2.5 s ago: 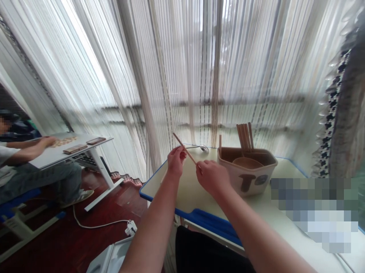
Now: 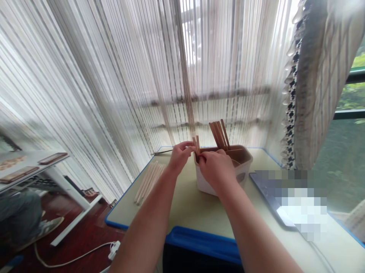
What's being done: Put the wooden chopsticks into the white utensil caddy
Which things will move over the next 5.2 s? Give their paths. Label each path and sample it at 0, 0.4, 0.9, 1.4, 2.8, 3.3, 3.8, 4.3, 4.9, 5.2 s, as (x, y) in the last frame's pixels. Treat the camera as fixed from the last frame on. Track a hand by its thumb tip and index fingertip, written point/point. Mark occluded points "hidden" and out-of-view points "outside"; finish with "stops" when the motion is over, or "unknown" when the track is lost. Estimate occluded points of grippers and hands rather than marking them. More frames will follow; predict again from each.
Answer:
light wooden chopstick: hidden hidden hidden hidden (157, 163) (160, 145) (187, 123) (190, 129) (190, 140) (192, 147)
left hand: (195, 146)/(196, 144) (190, 144)/(195, 141) (155, 159)/(156, 156) (154, 176)/(157, 176) (155, 161)/(156, 160) (160, 142)/(160, 141) (186, 116)/(184, 118) (186, 112)/(184, 113) (190, 134)/(189, 128) (191, 135)/(190, 132)
right hand: (202, 157)/(202, 160) (202, 156)/(202, 161) (174, 176)/(171, 174) (179, 183)/(174, 171) (170, 183)/(169, 183) (174, 173)/(173, 163) (199, 150)/(198, 148) (202, 155)/(202, 154) (198, 154)/(199, 152) (197, 152)/(198, 152)

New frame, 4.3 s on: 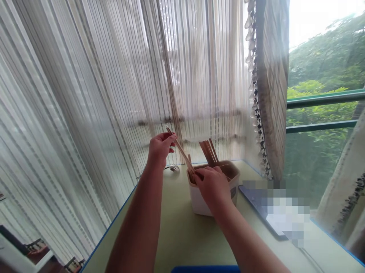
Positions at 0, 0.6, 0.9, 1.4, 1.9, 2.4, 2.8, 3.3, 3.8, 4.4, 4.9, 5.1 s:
light wooden chopstick: (181, 150) (181, 161) (184, 168) (185, 169) (190, 169) (190, 171) (188, 169) (189, 171) (188, 171) hidden hidden hidden
left hand: (177, 135)/(174, 135) (182, 155)/(179, 149) (183, 156)/(180, 152) (188, 159)/(182, 162) (193, 156)/(190, 160) (190, 163)/(189, 161) (188, 161)/(190, 156) (190, 161)/(187, 153) (184, 150)/(177, 145) (147, 212)/(145, 208) (138, 224)/(144, 220) (138, 224)/(143, 221)
right hand: (194, 175)/(194, 173) (190, 174)/(191, 172) (189, 172)/(189, 171) (191, 171)/(189, 172) (195, 172)/(196, 173) (197, 173)/(196, 173) (196, 174)/(197, 172) (195, 176)/(196, 173) (195, 175)/(193, 171) (177, 193)/(171, 184) (163, 211)/(156, 204) (167, 206)/(161, 203)

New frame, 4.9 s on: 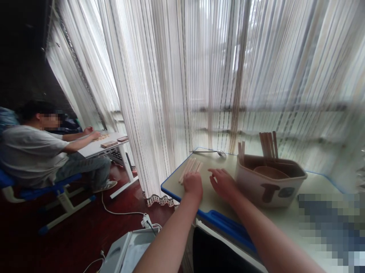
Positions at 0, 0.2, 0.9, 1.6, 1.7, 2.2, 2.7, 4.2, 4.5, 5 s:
light wooden chopstick: (197, 171) (197, 173) (212, 168) (216, 166) (215, 164) (230, 133) (240, 134) (240, 150) (241, 150) (240, 157)
left hand: (195, 177)/(197, 177) (194, 177)/(196, 177) (203, 176)/(206, 174) (212, 182)/(213, 183) (215, 184)/(215, 185) (234, 153)/(233, 157) (243, 156)/(241, 158) (241, 153)/(238, 153) (242, 155)/(239, 155) (239, 153)/(237, 153)
right hand: (213, 176)/(208, 170) (216, 176)/(211, 172) (215, 170)/(212, 168) (219, 166)/(216, 163) (221, 166)/(218, 163) (263, 152)/(261, 146) (259, 152)/(257, 147) (246, 160)/(243, 162) stops

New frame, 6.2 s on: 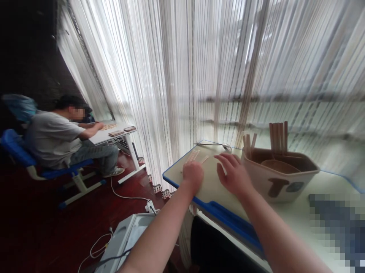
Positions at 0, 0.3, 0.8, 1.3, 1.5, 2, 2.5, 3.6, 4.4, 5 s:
light wooden chopstick: (202, 162) (202, 162) (201, 164) (215, 160) (221, 159) (230, 152) (241, 113) (264, 127) (257, 145) (256, 145)
left hand: (202, 167)/(199, 166) (200, 168)/(197, 169) (199, 166)/(198, 167) (207, 165)/(206, 166) (209, 167)/(209, 168) (216, 165)/(216, 168) (242, 136)/(237, 136) (247, 151)/(245, 149) (247, 147)/(246, 144) (251, 147)/(244, 138)
right hand: (219, 166)/(213, 156) (217, 166)/(211, 157) (215, 169)/(211, 163) (217, 162)/(215, 160) (216, 161)/(213, 160) (228, 156)/(223, 152) (275, 149)/(268, 135) (256, 138)/(256, 134) (257, 149)/(253, 153) (259, 152)/(262, 154)

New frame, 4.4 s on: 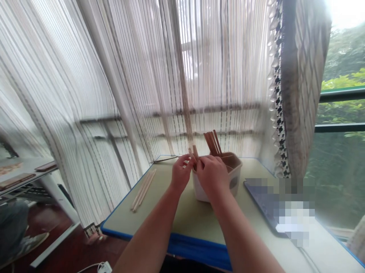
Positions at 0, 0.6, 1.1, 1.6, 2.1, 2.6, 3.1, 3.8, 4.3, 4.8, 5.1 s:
left hand: (193, 159)/(193, 156) (196, 159)/(190, 150) (196, 160)/(192, 157) (194, 159)/(191, 155) (194, 158)/(195, 156) (194, 158)/(193, 155) (195, 160)/(184, 150) (177, 161)/(175, 156) (151, 190)/(153, 188) stops
right hand: (200, 161)/(199, 164) (202, 163)/(206, 163) (202, 163)/(201, 163) (203, 166)/(197, 163) (201, 165)/(197, 167) (201, 164)/(200, 164) (199, 164)/(198, 165) (198, 164)/(197, 153) (169, 188)/(168, 177) (173, 184)/(173, 179) (174, 186)/(172, 183)

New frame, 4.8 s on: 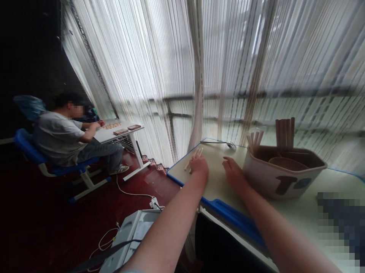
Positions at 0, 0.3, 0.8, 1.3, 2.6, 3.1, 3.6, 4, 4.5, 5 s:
light wooden chopstick: hidden (202, 156) (208, 159) (218, 162) (220, 171) (221, 146) (231, 153) (246, 139) (316, 135) (277, 153)
left hand: (200, 160)/(202, 159) (201, 159)/(203, 160) (201, 159)/(203, 160) (215, 158)/(216, 158) (216, 167)/(216, 167) (215, 157)/(217, 157) (231, 170)/(231, 171) (246, 162)/(245, 163) (270, 158)/(260, 144) (272, 162)/(258, 146)
right hand: (224, 161)/(222, 158) (223, 164)/(220, 161) (222, 163)/(220, 162) (224, 161)/(220, 157) (233, 173)/(226, 169) (230, 157)/(228, 153) (233, 155)/(228, 154) (250, 148)/(247, 141) (319, 139)/(310, 136) (287, 159)/(280, 160)

